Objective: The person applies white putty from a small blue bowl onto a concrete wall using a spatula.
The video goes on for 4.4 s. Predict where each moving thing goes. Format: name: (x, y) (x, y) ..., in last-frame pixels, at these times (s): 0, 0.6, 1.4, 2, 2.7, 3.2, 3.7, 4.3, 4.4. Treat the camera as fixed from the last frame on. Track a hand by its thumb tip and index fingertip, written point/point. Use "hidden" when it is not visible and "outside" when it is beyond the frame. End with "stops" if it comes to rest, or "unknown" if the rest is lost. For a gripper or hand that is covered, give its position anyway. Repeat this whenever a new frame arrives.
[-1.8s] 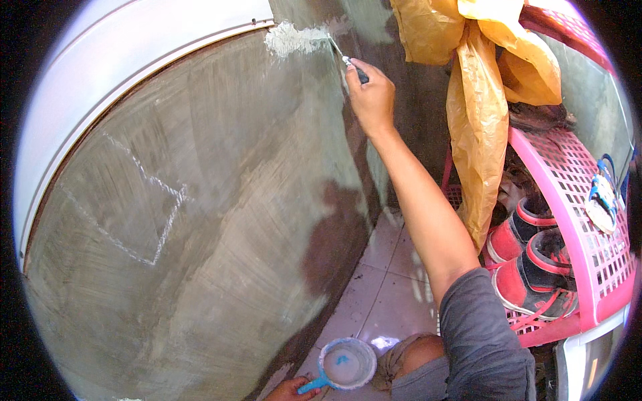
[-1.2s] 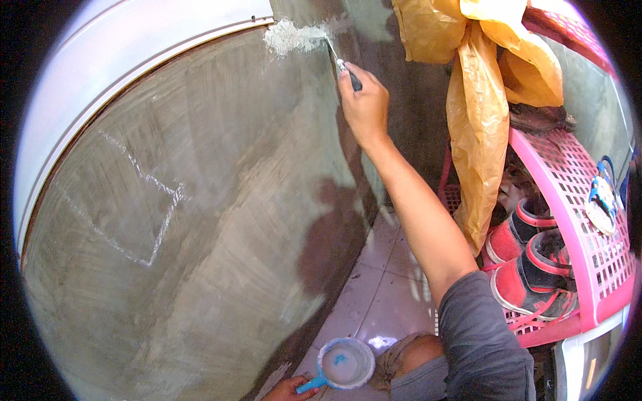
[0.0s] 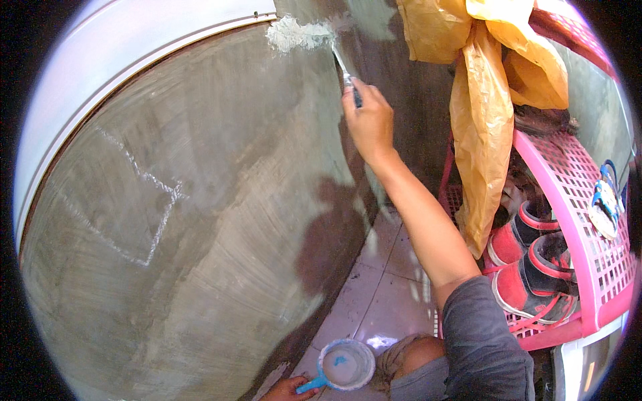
metal spatula with black handle: (345, 74) (357, 68) (347, 69) (391, 138) (384, 141) (379, 145) stops
right hand: (348, 90)/(355, 80) (363, 80)/(368, 72) (354, 82)/(357, 74) (391, 148)/(392, 145) (388, 150)/(390, 148) (381, 156)/(384, 153) (386, 156)/(387, 153) (380, 156)/(385, 152) (378, 160)/(382, 154)

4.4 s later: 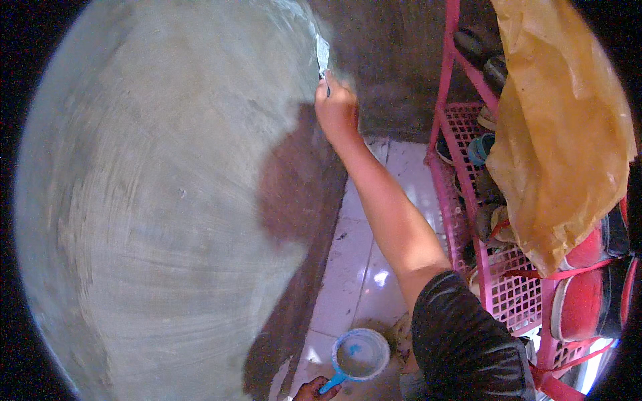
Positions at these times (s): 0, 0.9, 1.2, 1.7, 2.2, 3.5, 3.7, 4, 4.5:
small blue handled bowl: (360, 354) (364, 354) (363, 357) (364, 355) (362, 356) (363, 356) (364, 356) (359, 353) (338, 352)
metal spatula with black handle: (323, 66) (321, 60) (331, 51) (316, 51) (308, 53) (316, 69) (327, 64) (326, 61) hidden
left hand: (335, 390)/(331, 383) (339, 387)/(334, 381) (338, 389)/(333, 383) (339, 389)/(334, 383) (339, 390)/(332, 384) (343, 390)/(337, 386) (341, 390)/(335, 386) (339, 390)/(333, 383) (334, 400)/(331, 398)
right hand: (323, 85)/(328, 76) (332, 66)/(335, 65) (339, 56)/(339, 56) (319, 62)/(326, 59) (312, 65)/(317, 61) (325, 78)/(329, 73) (335, 72)/(337, 68) (340, 69)/(339, 67) outside

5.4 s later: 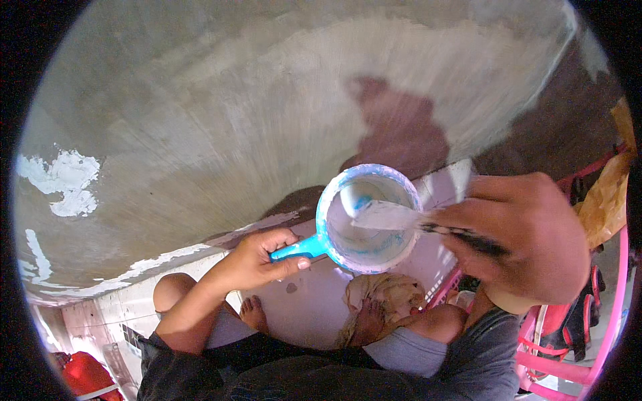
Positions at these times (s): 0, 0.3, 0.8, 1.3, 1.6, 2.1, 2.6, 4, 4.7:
small blue handled bowl: (368, 219) (367, 218) (364, 229) (351, 236) (348, 233) (348, 238) (336, 249) (331, 250) (321, 245)
metal spatula with black handle: (421, 222) (383, 213) (365, 195) hidden hidden hidden hidden hidden hidden
right hand: (461, 249)/(460, 224) (413, 230)/(420, 218) (386, 187)/(400, 186) (392, 197)/(399, 191) (386, 199)/(392, 191) (388, 202)/(392, 191) (376, 204)/(357, 191) (361, 223)/(349, 207) (374, 241)/(340, 219)

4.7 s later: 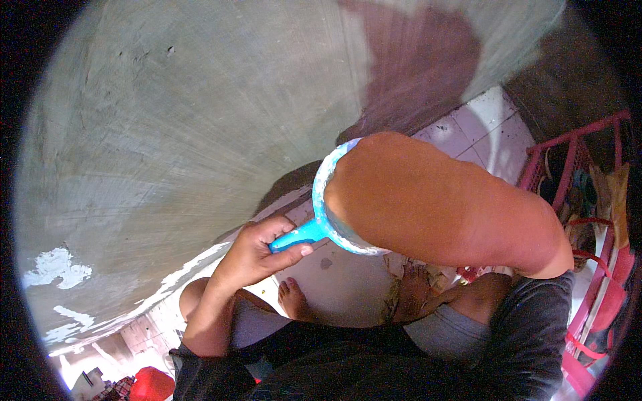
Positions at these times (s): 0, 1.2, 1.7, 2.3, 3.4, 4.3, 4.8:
small blue handled bowl: (336, 223) (357, 199) (362, 203) (371, 212) (379, 210) (376, 211) (382, 212)
metal spatula with black handle: hidden (575, 61) (570, 59) (561, 39) (563, 40) (563, 38) (568, 39)
left hand: (309, 253)/(294, 244) (301, 241)/(290, 240) (310, 234)/(305, 229) (325, 233)/(323, 227) (333, 230)/(336, 222) (331, 231)/(334, 223) (337, 231)/(338, 224)
right hand: (390, 230)/(338, 208) (583, 78)/(576, 82) (577, 71)/(569, 68) (565, 46)/(563, 47) (564, 47)/(564, 48) (565, 41)/(564, 43) (570, 46)/(570, 46)

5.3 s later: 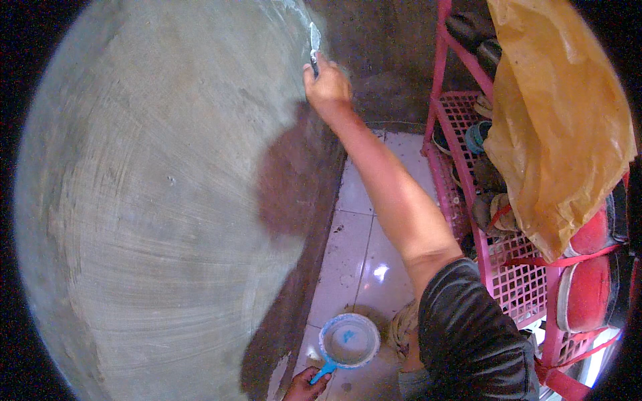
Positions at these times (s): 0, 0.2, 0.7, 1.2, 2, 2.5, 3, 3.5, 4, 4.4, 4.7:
metal spatula with black handle: (314, 49) (309, 56) (314, 50) (321, 46) (336, 54) (328, 49) (320, 51) (348, 65) (342, 72) (344, 56) (334, 59)
right hand: (306, 68)/(319, 56) (303, 81)/(314, 65) (315, 65)/(324, 54) (320, 56)/(328, 46) (339, 63)/(346, 53) (335, 54)/(339, 48) (327, 61)/(330, 53) (357, 71)/(357, 68) (350, 84)/(349, 81) (347, 68)/(350, 62) (337, 67)/(343, 60)

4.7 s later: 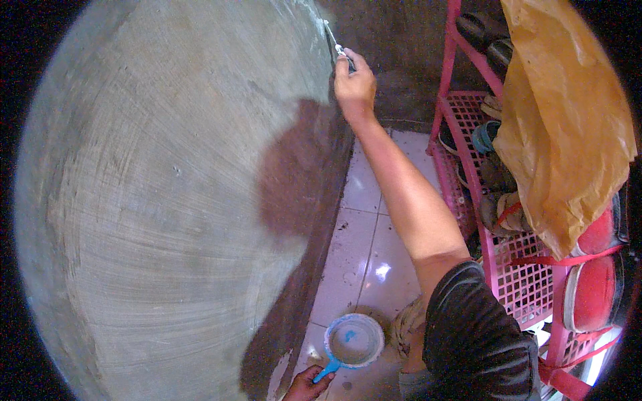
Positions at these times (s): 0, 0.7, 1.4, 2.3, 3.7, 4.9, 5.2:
metal spatula with black handle: (338, 48) (333, 44) (329, 39) (333, 40) (320, 25) (287, 35) (305, 27)
right hand: (341, 56)/(347, 49) (338, 50)/(343, 44) (329, 51)/(337, 44) (342, 49)/(344, 42) (330, 35)/(332, 32) (289, 58)/(297, 36) (305, 46)/(312, 30)

